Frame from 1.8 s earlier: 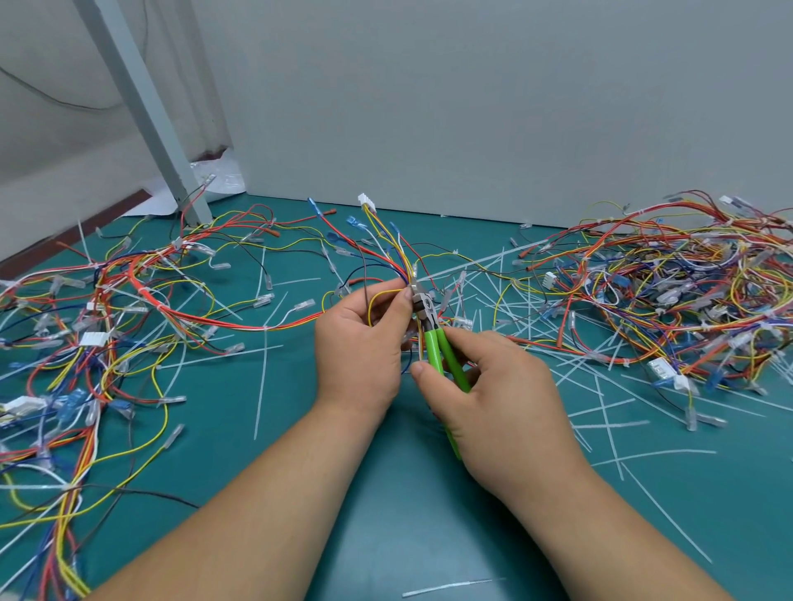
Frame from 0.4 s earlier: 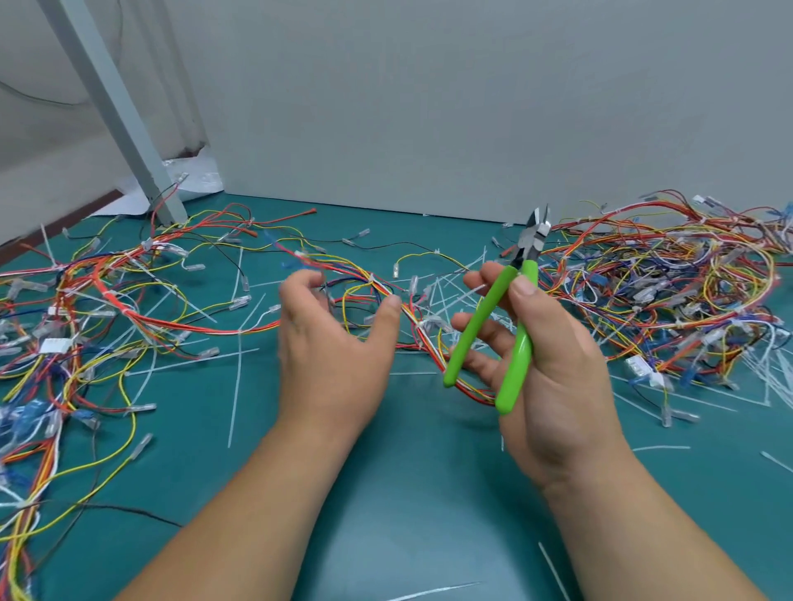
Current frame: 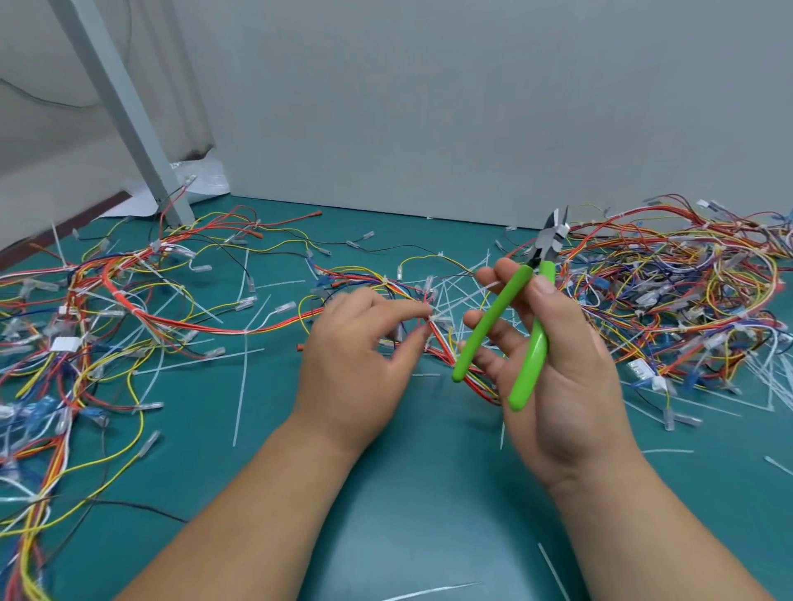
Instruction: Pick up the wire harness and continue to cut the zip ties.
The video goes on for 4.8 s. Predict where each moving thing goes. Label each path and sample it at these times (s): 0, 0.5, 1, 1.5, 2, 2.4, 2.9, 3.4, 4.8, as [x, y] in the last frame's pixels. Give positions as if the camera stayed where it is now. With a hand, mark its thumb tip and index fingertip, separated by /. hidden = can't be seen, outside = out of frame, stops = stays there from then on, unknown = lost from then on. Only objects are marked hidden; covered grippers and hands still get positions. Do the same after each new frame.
green-handled wire cutters: [525, 300] [521, 296] [493, 314] [443, 349] [437, 348] [439, 348] [440, 349] [438, 350] [486, 336]
multicolored wire harness: [399, 292] [414, 302] [391, 289] [379, 282] [380, 280] [382, 281] [387, 281] [386, 281] [403, 288]
left hand: [421, 322]/[425, 304] [437, 319]/[451, 335] [408, 302]/[418, 308] [393, 299]/[399, 296] [392, 299]/[401, 300] [395, 300]/[403, 299] [401, 302]/[410, 300] [400, 302]/[409, 299] [429, 308]/[412, 293]
right hand: [532, 281]/[492, 265] [522, 286]/[489, 259] [478, 312]/[459, 274] [412, 360]/[427, 334] [414, 367]/[417, 346] [417, 365]/[419, 350] [418, 365]/[420, 353] [419, 361]/[426, 358] [476, 312]/[452, 321]

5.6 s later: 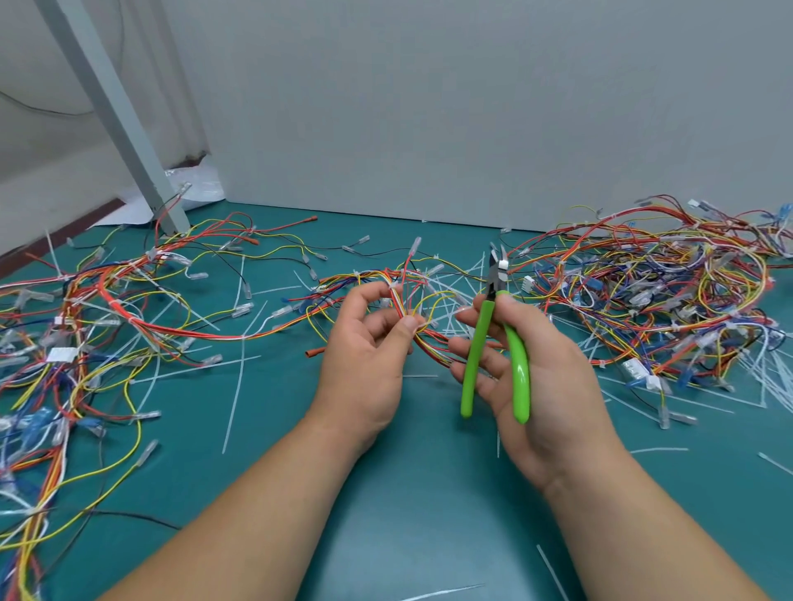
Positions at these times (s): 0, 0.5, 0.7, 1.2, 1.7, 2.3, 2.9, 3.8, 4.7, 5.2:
green-handled wire cutters: [496, 328] [496, 328] [492, 326] [473, 347] [468, 363] [469, 365] [468, 374] [484, 354] [495, 329] [480, 341]
multicolored wire harness: [396, 291] [400, 292] [402, 292] [383, 286] [381, 286] [387, 288] [391, 290] [363, 288] [382, 301] [368, 294]
left hand: [415, 318]/[403, 294] [423, 315]/[406, 292] [424, 313]/[409, 284] [398, 297]/[382, 266] [389, 299]/[374, 267] [396, 302]/[384, 268] [400, 307]/[387, 273] [366, 292]/[349, 263] [430, 309]/[422, 294] [409, 297]/[414, 299]
right hand: [494, 302]/[467, 311] [494, 299]/[472, 301] [495, 302]/[465, 294] [485, 339]/[406, 332] [459, 347]/[418, 354] [452, 349]/[426, 369] [444, 369]/[428, 374] [476, 335]/[432, 333] [495, 313]/[437, 301] [470, 335]/[429, 305]

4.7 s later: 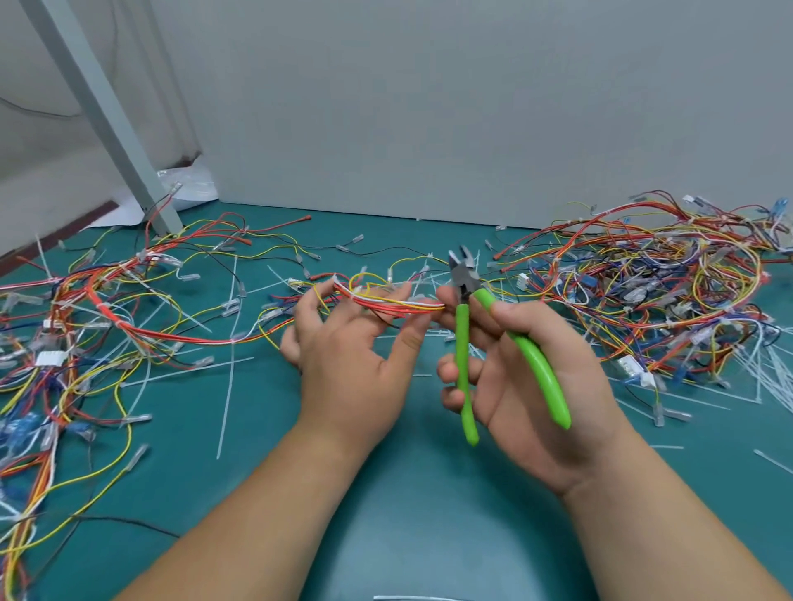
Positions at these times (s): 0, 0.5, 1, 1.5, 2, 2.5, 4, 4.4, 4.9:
green-handled wire cutters: [486, 328] [469, 341] [426, 361] [429, 355] [429, 355] [430, 353] [504, 319] [459, 361] [468, 352]
multicolored wire harness: [372, 301] [357, 294] [329, 290] [331, 289] [334, 289] [338, 290] [357, 304] [362, 309] [368, 329]
left hand: [421, 309]/[413, 294] [399, 297]/[404, 298] [353, 277]/[352, 261] [356, 280]/[355, 274] [361, 282]/[362, 273] [368, 280]/[373, 275] [392, 301]/[391, 306] [393, 332]/[398, 330] [323, 285]/[341, 260]
right hand: [485, 312]/[427, 300] [458, 335]/[418, 305] [405, 402]/[398, 316] [399, 388]/[411, 334] [403, 388]/[410, 337] [402, 383]/[409, 332] [510, 293]/[452, 284] [444, 334]/[411, 331] [449, 332]/[428, 331]

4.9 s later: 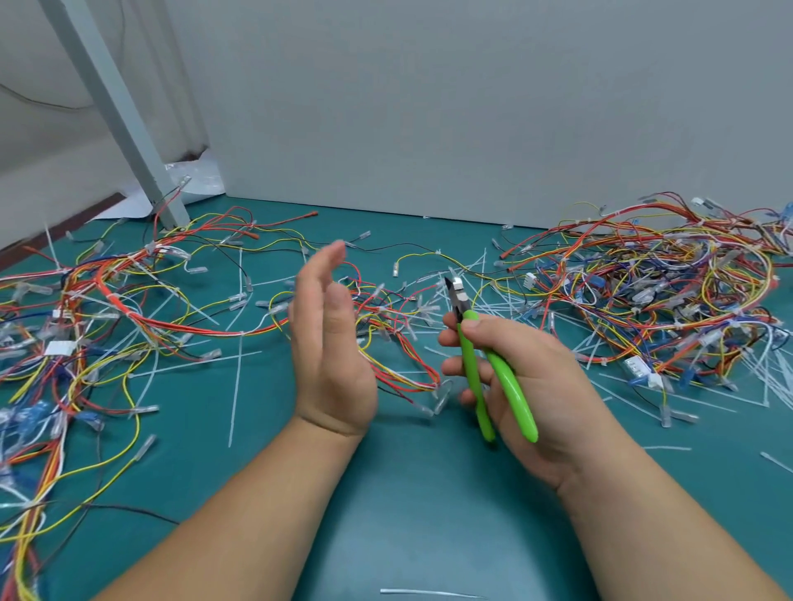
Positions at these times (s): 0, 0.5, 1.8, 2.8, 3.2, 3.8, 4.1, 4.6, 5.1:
green-handled wire cutters: [478, 349] [495, 330] [464, 340] [434, 347] [441, 342] [444, 341] [446, 342] [443, 341] [492, 319]
multicolored wire harness: [378, 325] [397, 318] [392, 313] [381, 309] [385, 306] [388, 307] [390, 306] stops
left hand: [335, 279]/[352, 255] [386, 300]/[408, 294] [391, 294]/[393, 324] [400, 296]/[409, 310] [396, 297]/[409, 300] [396, 296]/[410, 306] [397, 298]/[411, 313] [397, 295]/[413, 320] [394, 297]/[406, 297]
right hand: [461, 329]/[437, 328] [486, 318]/[458, 295] [440, 366]/[447, 271] [415, 372]/[421, 324] [427, 364]/[428, 312] [434, 358]/[434, 305] [439, 357]/[438, 304] [433, 356]/[431, 309] [483, 311]/[453, 307]

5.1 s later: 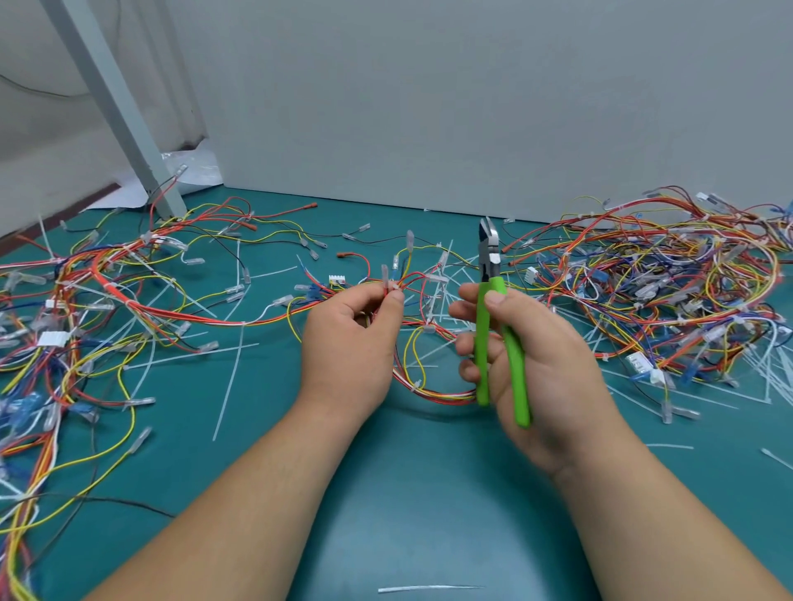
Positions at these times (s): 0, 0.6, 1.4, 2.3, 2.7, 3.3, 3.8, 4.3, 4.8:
green-handled wire cutters: [494, 312] [485, 328] [566, 298] [600, 296] [607, 294] [523, 313] [557, 303] [547, 312] [562, 308]
multicolored wire harness: [392, 295] [417, 315] [463, 287] [478, 290] [471, 302] [434, 326] [384, 249] [370, 183] [364, 109]
left hand: [394, 290]/[407, 290] [400, 327]/[434, 274] [378, 280]/[381, 277] [393, 323]/[387, 323] [347, 307]/[356, 293] [425, 288]/[430, 330] [370, 232]/[402, 224] [348, 171]/[361, 152] [343, 93]/[352, 77]
right hand: [485, 304]/[455, 300] [470, 309]/[419, 294] [580, 277]/[508, 252] [621, 271]/[544, 244] [628, 272]/[550, 236] [515, 318]/[458, 263] [573, 298]/[499, 251] [557, 296]/[496, 282] [576, 284]/[488, 252]

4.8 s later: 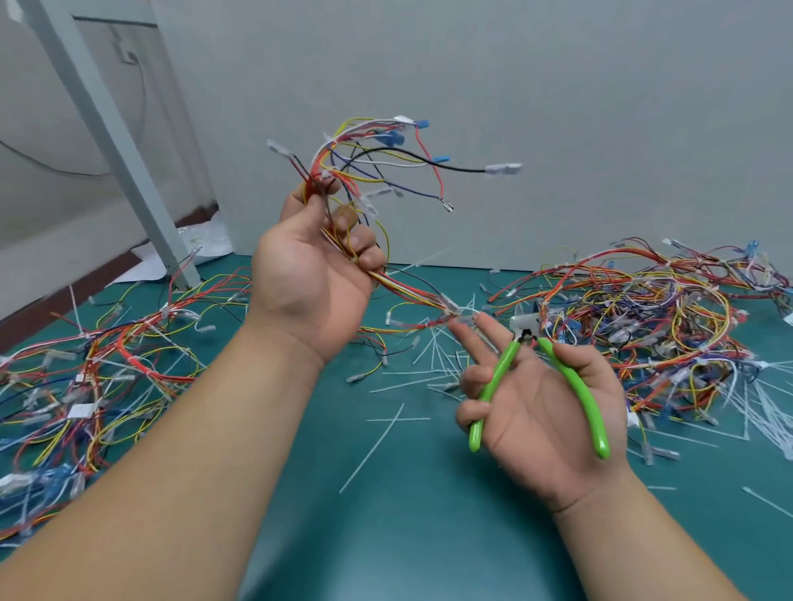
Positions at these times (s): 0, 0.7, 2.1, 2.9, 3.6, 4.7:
green-handled wire cutters: [530, 363] [551, 361] [515, 371] [490, 391] [475, 394] [439, 383]
multicolored wire harness: [347, 211] [346, 269] [428, 356] [408, 388] [401, 389] [400, 396]
left hand: [330, 198]/[335, 191] [329, 261]/[332, 254] [437, 350]/[450, 334] [420, 349]/[430, 369] [392, 332]/[401, 338] [395, 335]/[397, 333]
right hand: [537, 343]/[464, 313] [555, 343]/[475, 300] [521, 372]/[450, 317] [489, 408]/[423, 330] [451, 376]/[430, 318] [417, 400]/[430, 359]

